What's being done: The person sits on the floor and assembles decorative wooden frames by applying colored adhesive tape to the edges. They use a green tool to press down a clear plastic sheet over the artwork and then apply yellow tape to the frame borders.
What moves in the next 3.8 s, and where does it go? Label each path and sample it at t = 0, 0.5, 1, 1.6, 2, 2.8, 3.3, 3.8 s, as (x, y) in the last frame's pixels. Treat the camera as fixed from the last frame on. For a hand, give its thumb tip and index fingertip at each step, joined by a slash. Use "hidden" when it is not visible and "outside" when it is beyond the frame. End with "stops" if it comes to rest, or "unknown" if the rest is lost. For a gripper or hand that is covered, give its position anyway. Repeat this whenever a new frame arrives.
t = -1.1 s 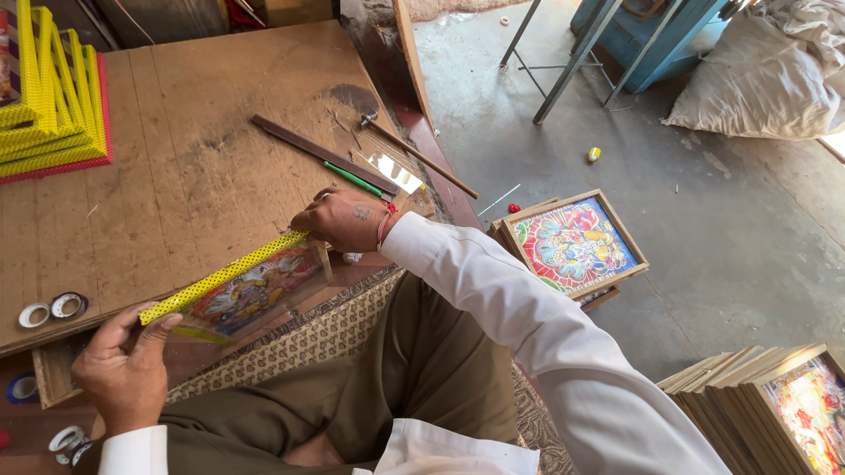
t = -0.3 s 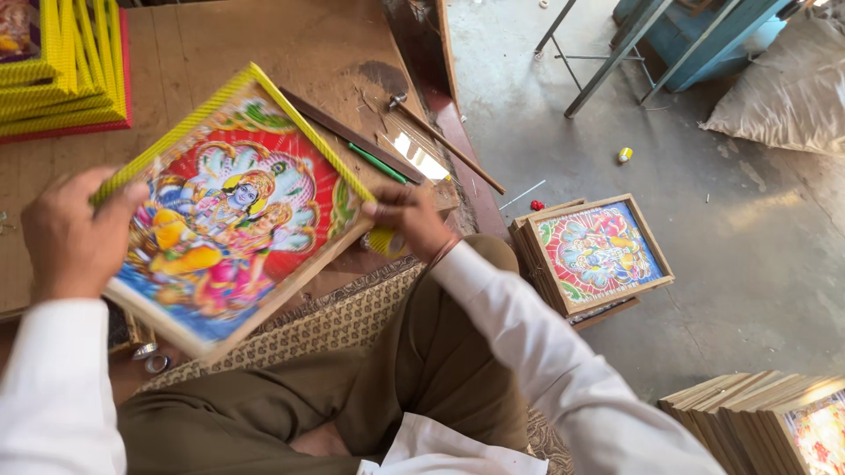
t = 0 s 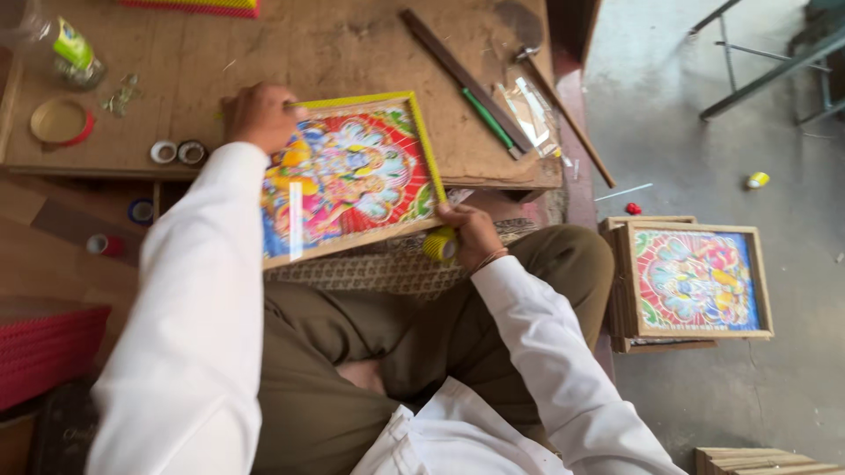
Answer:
wooden picture frame with deity artwork and yellow tape border: (343, 178) (352, 157) (348, 153) (349, 153) (353, 156) (355, 166) stops
roll of yellow dotted tape: (440, 245) (441, 228) (437, 225) (347, 237) (247, 234) stops
left hand: (309, 107)/(300, 101) (341, 112)/(330, 96) (430, 251)/(437, 224) (365, 252)/(351, 241) (274, 238)/(245, 241) (273, 225)/(263, 214) (270, 218)/(262, 215) (269, 218)/(263, 215)
right hand: (442, 203)/(431, 204) (449, 190)/(437, 191) (456, 175)/(438, 186) (444, 187)/(437, 188) (448, 185)/(441, 189) (451, 206)/(454, 201) stops

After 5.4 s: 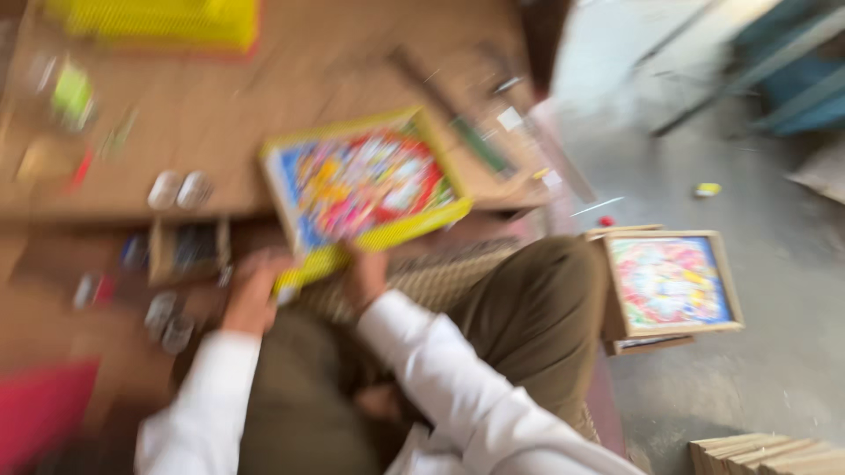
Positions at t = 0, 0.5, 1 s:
wooden picture frame with deity artwork and yellow tape border: (366, 185) (369, 163) (314, 240)
roll of yellow dotted tape: (284, 286) (450, 298) hidden
left hand: (284, 276)/(296, 258) (325, 229)/(293, 210) (336, 245)/(338, 233)
right hand: (341, 227)/(347, 213) (418, 246)/(421, 231) (410, 232)/(393, 221)

